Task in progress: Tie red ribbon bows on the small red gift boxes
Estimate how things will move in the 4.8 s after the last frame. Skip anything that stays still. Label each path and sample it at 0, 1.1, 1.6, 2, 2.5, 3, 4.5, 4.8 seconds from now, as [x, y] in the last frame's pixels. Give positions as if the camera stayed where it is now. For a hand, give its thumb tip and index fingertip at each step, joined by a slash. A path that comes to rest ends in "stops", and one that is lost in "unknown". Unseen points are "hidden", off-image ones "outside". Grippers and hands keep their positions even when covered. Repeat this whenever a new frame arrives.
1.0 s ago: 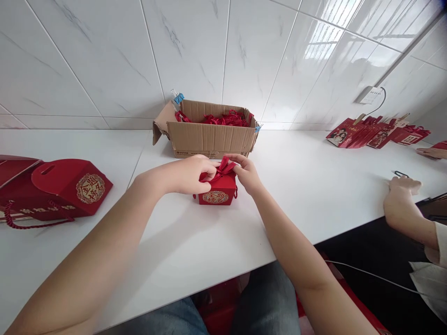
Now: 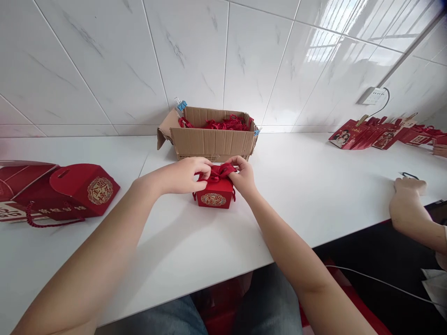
small red gift box: [215, 191] [210, 194] [210, 194] [210, 194] [210, 194] [210, 194] [217, 202] [214, 199]
red satin ribbon: [219, 172] [214, 174] [216, 174] [216, 173] [212, 178] [211, 177] [214, 184] [216, 181]
left hand: [204, 183]/[198, 185] [192, 184]/[186, 194] [193, 188]/[187, 197] [192, 188]/[186, 197] [186, 160]/[186, 175] [193, 168]/[190, 176] [210, 205]/[206, 185] [220, 201]/[204, 188]
right hand: [226, 169]/[226, 166] [228, 170]/[228, 166] [228, 165]/[232, 165] [228, 165]/[232, 168] [221, 169]/[226, 172] [222, 169]/[227, 173] [220, 174]/[222, 170] [223, 180]/[221, 167]

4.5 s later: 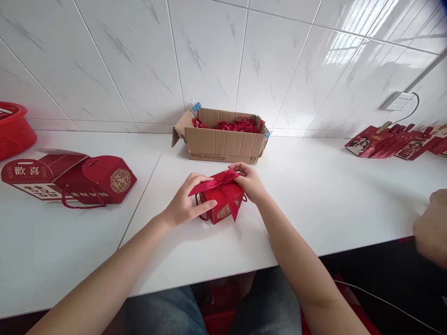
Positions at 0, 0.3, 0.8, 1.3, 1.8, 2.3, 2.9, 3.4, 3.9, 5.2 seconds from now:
small red gift box: [223, 199] [221, 197] [215, 199] [210, 204] [210, 204] [210, 204] [210, 204] [210, 204] [221, 203] [225, 187]
red satin ribbon: [221, 182] [224, 180] [219, 181] [212, 188] [209, 188] [209, 189] [209, 191] [213, 190] [224, 190] [228, 183]
left hand: [216, 202]/[214, 182] [226, 199]/[212, 185] [201, 172]/[207, 172] [200, 179]/[200, 180] [196, 179]/[196, 181] [194, 180]/[195, 180] [192, 181]/[194, 182] [190, 182]/[187, 177] [205, 201]/[206, 193] [211, 198]/[213, 177]
right hand: [228, 173]/[230, 170] [231, 179]/[229, 167] [228, 182]/[221, 171] [231, 180]/[224, 174] [231, 186]/[211, 187] [231, 188]/[210, 189] [230, 189]/[210, 190] [232, 183]/[226, 175] [242, 175]/[238, 174] [246, 170]/[238, 170]

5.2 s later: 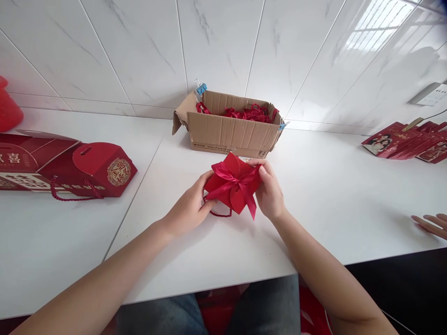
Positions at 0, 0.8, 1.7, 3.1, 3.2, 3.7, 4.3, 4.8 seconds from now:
small red gift box: [233, 186] [232, 184] [232, 177] outside stops
small red gift box: [105, 170] [105, 170] [105, 170] [105, 170] [103, 167] [104, 169] [165, 169] [236, 183]
red satin ribbon: [236, 181] [236, 180] [238, 163] hidden hidden hidden hidden hidden
left hand: [216, 197]/[218, 172] [217, 196]/[218, 174] [214, 191]/[211, 176] [133, 165]/[63, 132] [136, 170]/[72, 143] [124, 170]/[72, 148] [174, 185]/[121, 146] [200, 190]/[187, 169]
right hand: [260, 168]/[249, 167] [278, 163]/[253, 165] [221, 195]/[265, 151] [298, 173]/[341, 169] [297, 175]/[341, 169] [300, 176]/[340, 171] [302, 177]/[334, 170] [283, 170]/[306, 158]

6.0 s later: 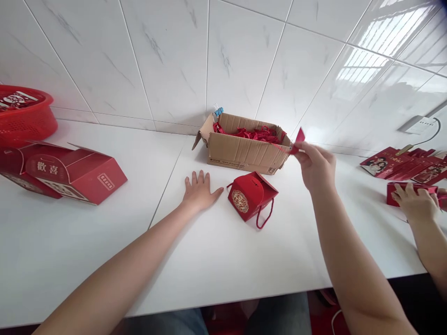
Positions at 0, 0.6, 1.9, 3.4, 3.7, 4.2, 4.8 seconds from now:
small red gift box: [251, 195] [245, 197] [249, 211] [250, 213] [253, 215] [250, 221] [252, 221]
red satin ribbon: [296, 143] [273, 167] [310, 220] [274, 183] [271, 181] [272, 180] [274, 178]
left hand: [224, 187]/[207, 174] [240, 205]/[228, 170] [241, 232]/[244, 183] [242, 241]/[244, 185] [248, 236]/[253, 185] [249, 211]/[254, 206] [254, 210]/[262, 203]
right hand: [302, 144]/[294, 147] [266, 189]/[258, 184] [441, 274]/[410, 265] [273, 201]/[274, 196] [269, 203]/[270, 199] [263, 204]/[265, 202] [269, 201]/[271, 201]

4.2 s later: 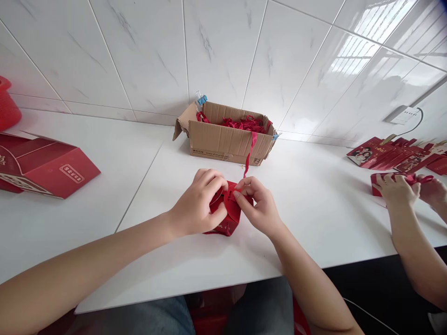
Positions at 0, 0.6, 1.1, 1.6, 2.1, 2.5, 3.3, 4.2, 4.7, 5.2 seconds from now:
small red gift box: [226, 212] [228, 212] [226, 214] [226, 216] [224, 213] [224, 213] [225, 214] [227, 213] [220, 189] [214, 194]
red satin ribbon: [247, 169] [248, 167] [250, 168] [251, 170] [253, 171] [255, 172] [254, 171] [215, 175] [216, 143] [221, 145]
left hand: [222, 202]/[226, 196] [227, 201]/[236, 193] [227, 195]/[231, 199] [226, 201]/[226, 192] [211, 177]/[212, 172] [212, 177]/[214, 173] [215, 179]/[217, 177] [210, 155]/[207, 168] [189, 63]/[185, 78] [206, 66]/[199, 83]
right hand: [237, 195]/[239, 193] [242, 191]/[244, 191] [237, 193]/[238, 184] [238, 200]/[233, 200] [236, 196]/[233, 197] [234, 195]/[234, 198] [237, 190]/[234, 194] [230, 222]/[231, 179] [234, 191]/[239, 171] [223, 210]/[228, 169]

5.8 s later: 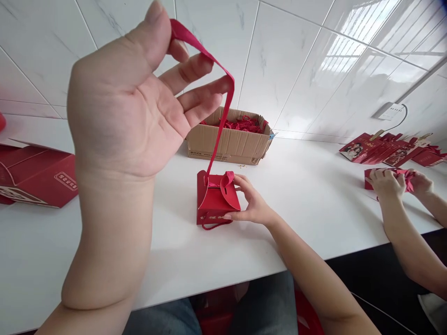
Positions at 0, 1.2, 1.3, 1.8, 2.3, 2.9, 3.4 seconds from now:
red satin ribbon: [221, 126] [230, 129] [235, 127] [231, 120] [219, 131] [235, 116] [248, 152]
left hand: [161, 8]/[178, 50] [197, 55]/[207, 65] [204, 68]/[211, 67] [227, 76]/[233, 98] [229, 100]/[230, 113] [246, 95]/[250, 101] [248, 117]/[256, 112]
right hand: [227, 222]/[225, 176] [236, 117]/[232, 123] [239, 116]/[235, 122] [234, 121]/[229, 127] [269, 101]/[266, 106] [237, 117]/[231, 126] [240, 115]/[235, 139]

